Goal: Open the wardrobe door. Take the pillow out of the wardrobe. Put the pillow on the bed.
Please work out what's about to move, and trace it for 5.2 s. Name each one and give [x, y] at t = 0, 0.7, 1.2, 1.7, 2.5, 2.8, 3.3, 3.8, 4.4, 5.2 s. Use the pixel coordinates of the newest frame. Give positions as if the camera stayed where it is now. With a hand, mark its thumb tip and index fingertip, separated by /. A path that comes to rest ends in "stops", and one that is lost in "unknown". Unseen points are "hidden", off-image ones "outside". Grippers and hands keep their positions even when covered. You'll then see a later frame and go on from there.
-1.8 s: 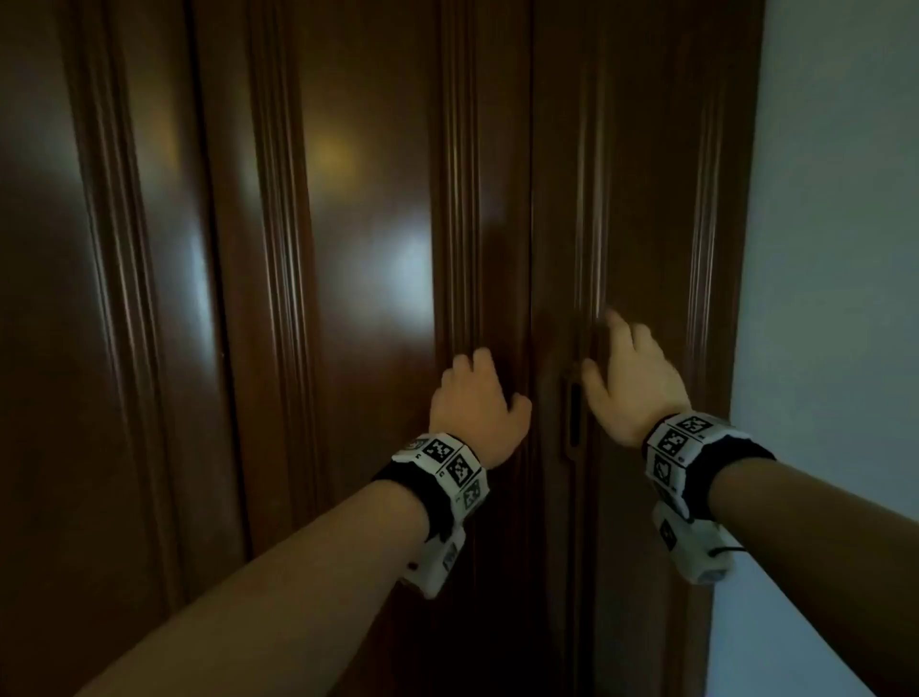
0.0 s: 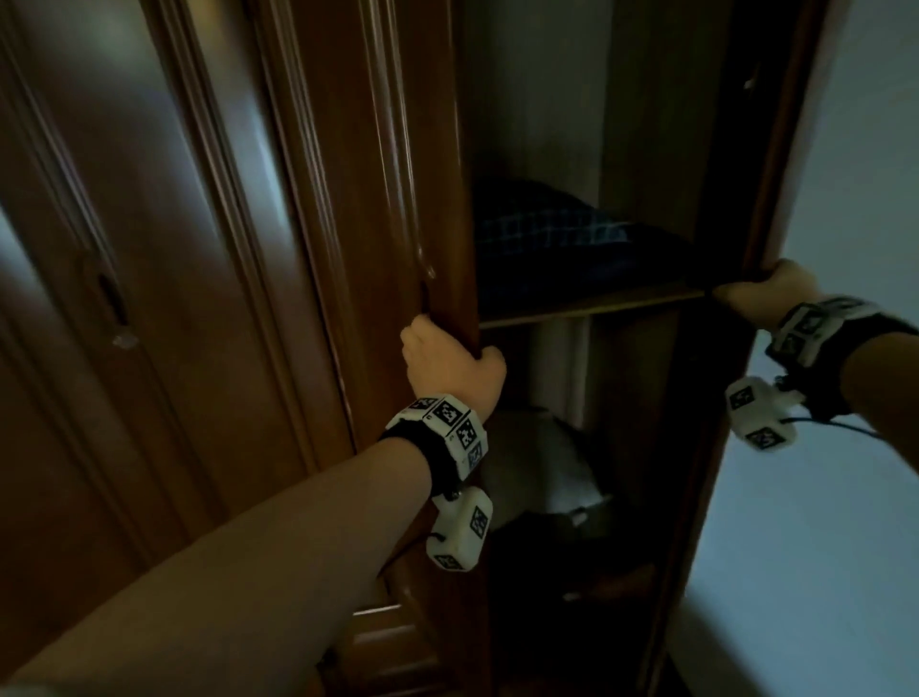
dark wooden wardrobe door: [402, 302] [261, 298] [210, 240] [210, 240] [210, 240] [210, 240] [210, 240] [210, 240] hidden hidden
dark wooden wardrobe door: [744, 309] [777, 267] [799, 238] [799, 238] [799, 238] [799, 238] [799, 238] [799, 238] [799, 238] hidden
blue plaid pillow: [531, 220] [531, 220] [531, 220] [531, 220] [515, 171] [519, 167] [534, 142] [509, 151] [787, 580] hidden
left hand: [489, 345]/[432, 318] [326, 347]/[185, 340] [454, 363]/[393, 342] [455, 304]/[422, 294] [452, 255]/[443, 223] [447, 226]/[447, 219] [454, 154]/[457, 149] [464, 120]/[471, 124] [751, 415]/[756, 426] unknown

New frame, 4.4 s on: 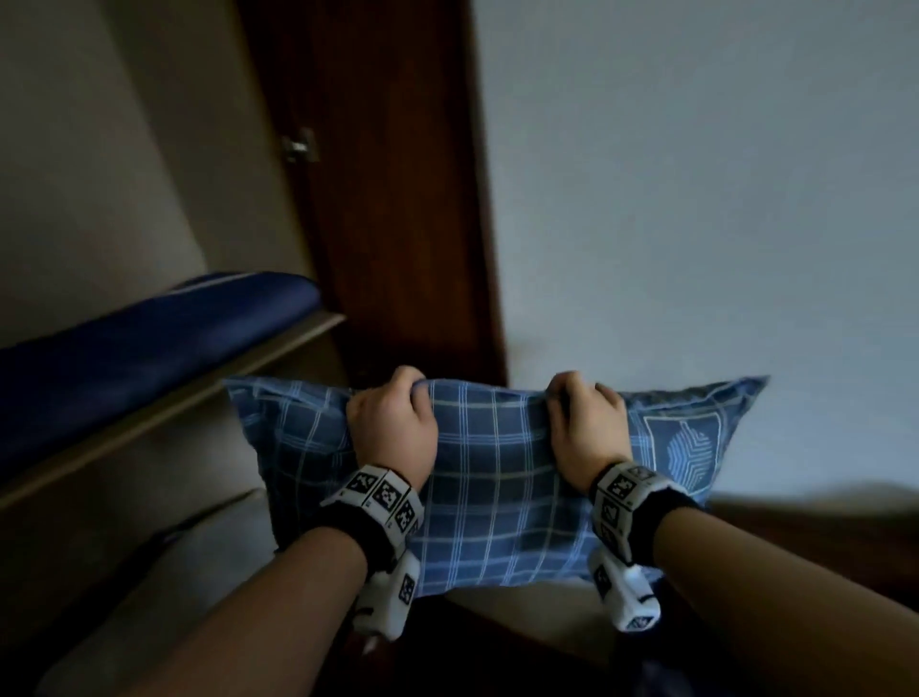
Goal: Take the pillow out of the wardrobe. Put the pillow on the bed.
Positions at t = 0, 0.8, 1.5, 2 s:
blue plaid pillow: [491, 477] outside outside outside
left hand: [420, 388]/[427, 393] outside outside outside
right hand: [557, 399]/[551, 398] outside outside outside

